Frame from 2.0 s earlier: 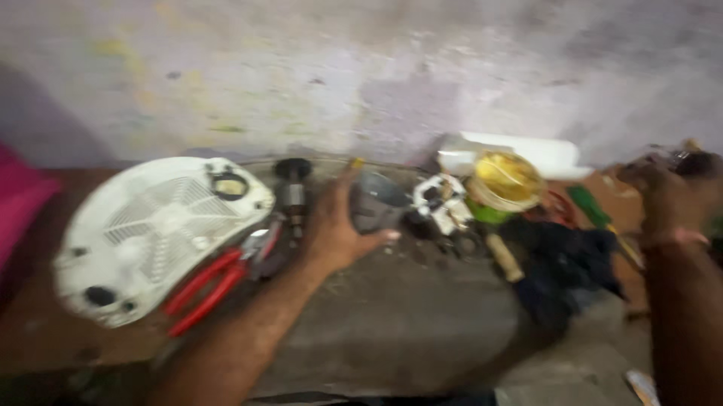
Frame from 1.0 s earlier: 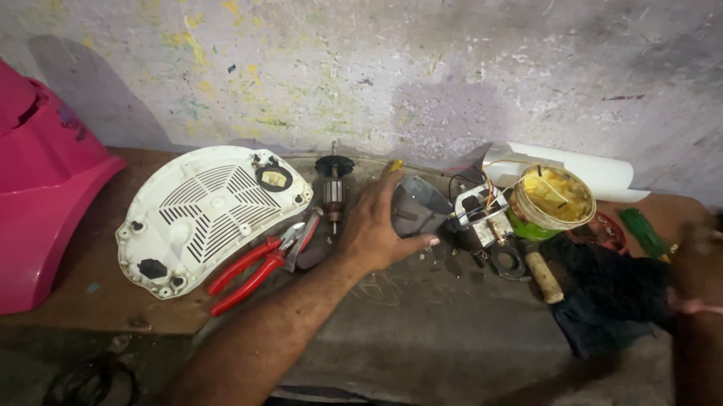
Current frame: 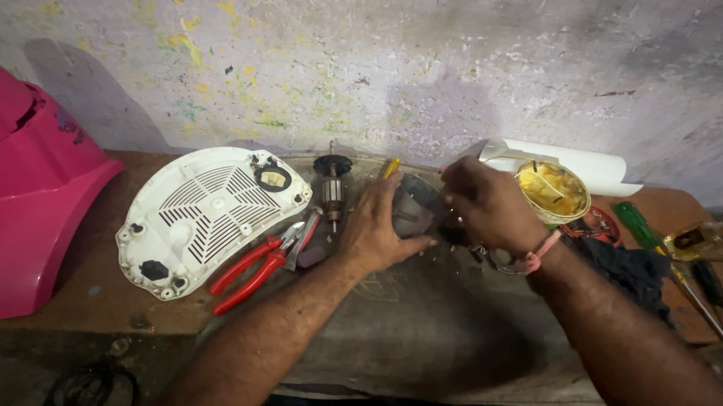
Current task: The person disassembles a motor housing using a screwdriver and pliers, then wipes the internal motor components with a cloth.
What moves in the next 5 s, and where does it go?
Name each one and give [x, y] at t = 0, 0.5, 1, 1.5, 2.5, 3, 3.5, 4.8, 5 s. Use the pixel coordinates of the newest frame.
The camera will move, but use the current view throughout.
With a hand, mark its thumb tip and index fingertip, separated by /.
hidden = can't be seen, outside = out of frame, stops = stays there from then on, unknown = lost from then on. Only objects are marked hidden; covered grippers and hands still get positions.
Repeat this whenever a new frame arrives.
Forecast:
red-handled cutting pliers: [261, 263] [261, 263] [261, 263] [261, 263] [276, 247] [274, 248] [270, 250] [474, 313] [467, 316]
right hand: [448, 201]/[445, 182] [445, 225]/[438, 216] [438, 225]/[442, 218] [455, 185]/[456, 166] [214, 305]/[217, 305] [237, 296]/[227, 290] [301, 266]/[279, 249] [493, 352]/[484, 316] [485, 359]/[471, 321]

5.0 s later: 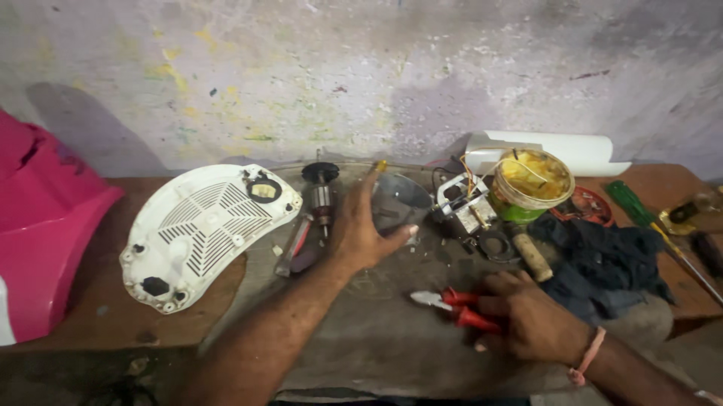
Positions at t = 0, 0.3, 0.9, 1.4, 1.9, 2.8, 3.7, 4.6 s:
red-handled cutting pliers: [461, 309] [464, 301] [479, 240] [470, 219] [456, 231] [457, 237] [455, 250] [455, 252]
left hand: [412, 232]/[374, 168] [414, 234]/[374, 170] [414, 236]/[366, 171] [414, 237]/[381, 183] [412, 234]/[377, 190] [413, 231]/[378, 188] [407, 260]/[376, 163] [404, 254]/[381, 179]
right hand: [482, 350]/[466, 313] [476, 324]/[478, 279] [478, 276]/[470, 252] [502, 244]/[480, 216] [474, 252]/[471, 229] [478, 264]/[470, 229] [483, 275]/[471, 226] [487, 285]/[468, 230]

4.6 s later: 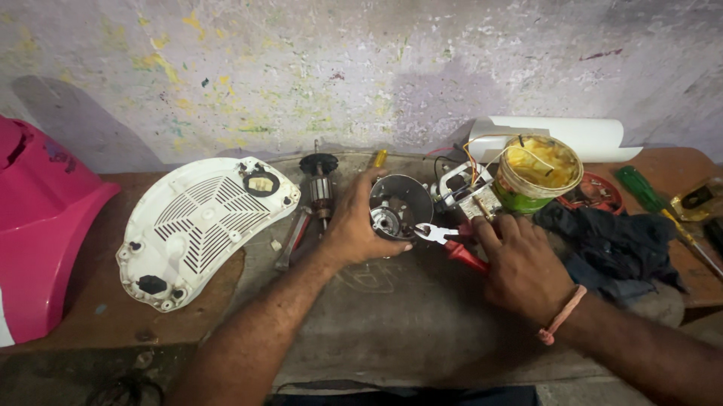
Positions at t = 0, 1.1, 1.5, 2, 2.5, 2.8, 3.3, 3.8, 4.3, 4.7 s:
right hand: [491, 277]/[471, 220] [488, 269]/[473, 221] [485, 263]/[473, 220] [485, 261]/[471, 222] [480, 256]/[474, 219] [490, 264]/[470, 211] [479, 255]/[472, 210] [476, 252]/[466, 210] [479, 250]/[463, 208] [466, 248]/[470, 204]

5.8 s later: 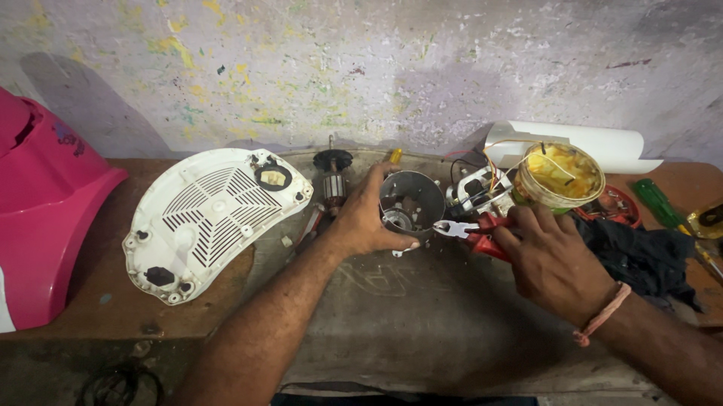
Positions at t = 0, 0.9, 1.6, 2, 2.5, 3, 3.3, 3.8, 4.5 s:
right hand: [516, 254]/[493, 226] [523, 255]/[496, 223] [517, 260]/[500, 229] [502, 260]/[496, 219] [521, 257]/[504, 214] [522, 260]/[502, 215] [522, 261]/[498, 214] [521, 256]/[498, 215] [513, 255]/[492, 214]

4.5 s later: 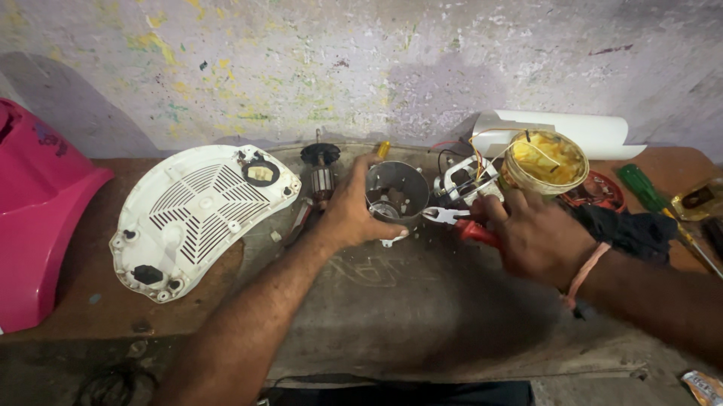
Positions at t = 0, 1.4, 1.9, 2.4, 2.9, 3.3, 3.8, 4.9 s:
right hand: [499, 241]/[477, 202] [502, 243]/[482, 206] [499, 247]/[480, 208] [485, 235]/[490, 205] [486, 236]/[474, 208] [488, 241]/[473, 215] [483, 239]/[481, 202] [479, 229]/[471, 191]

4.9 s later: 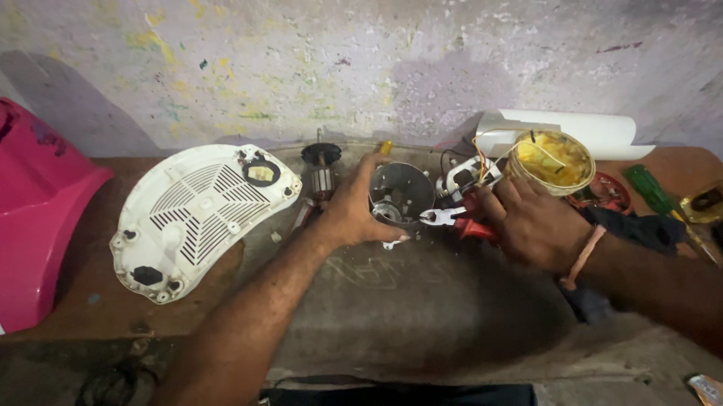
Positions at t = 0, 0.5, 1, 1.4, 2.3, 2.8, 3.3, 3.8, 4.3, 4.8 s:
left hand: [403, 235]/[387, 158] [403, 234]/[385, 159] [405, 236]/[384, 158] [405, 237]/[388, 159] [403, 236]/[388, 158] [403, 237]/[390, 160] [408, 234]/[381, 156] [408, 234]/[383, 157] [413, 232]/[375, 144] [420, 224]/[376, 150]
right hand: [482, 230]/[474, 191] [489, 238]/[477, 200] [497, 241]/[480, 206] [491, 235]/[482, 203] [485, 236]/[477, 196] [492, 230]/[483, 199] [490, 241]/[481, 210] [493, 239]/[480, 207] [489, 240]/[477, 204] [498, 242]/[480, 201]

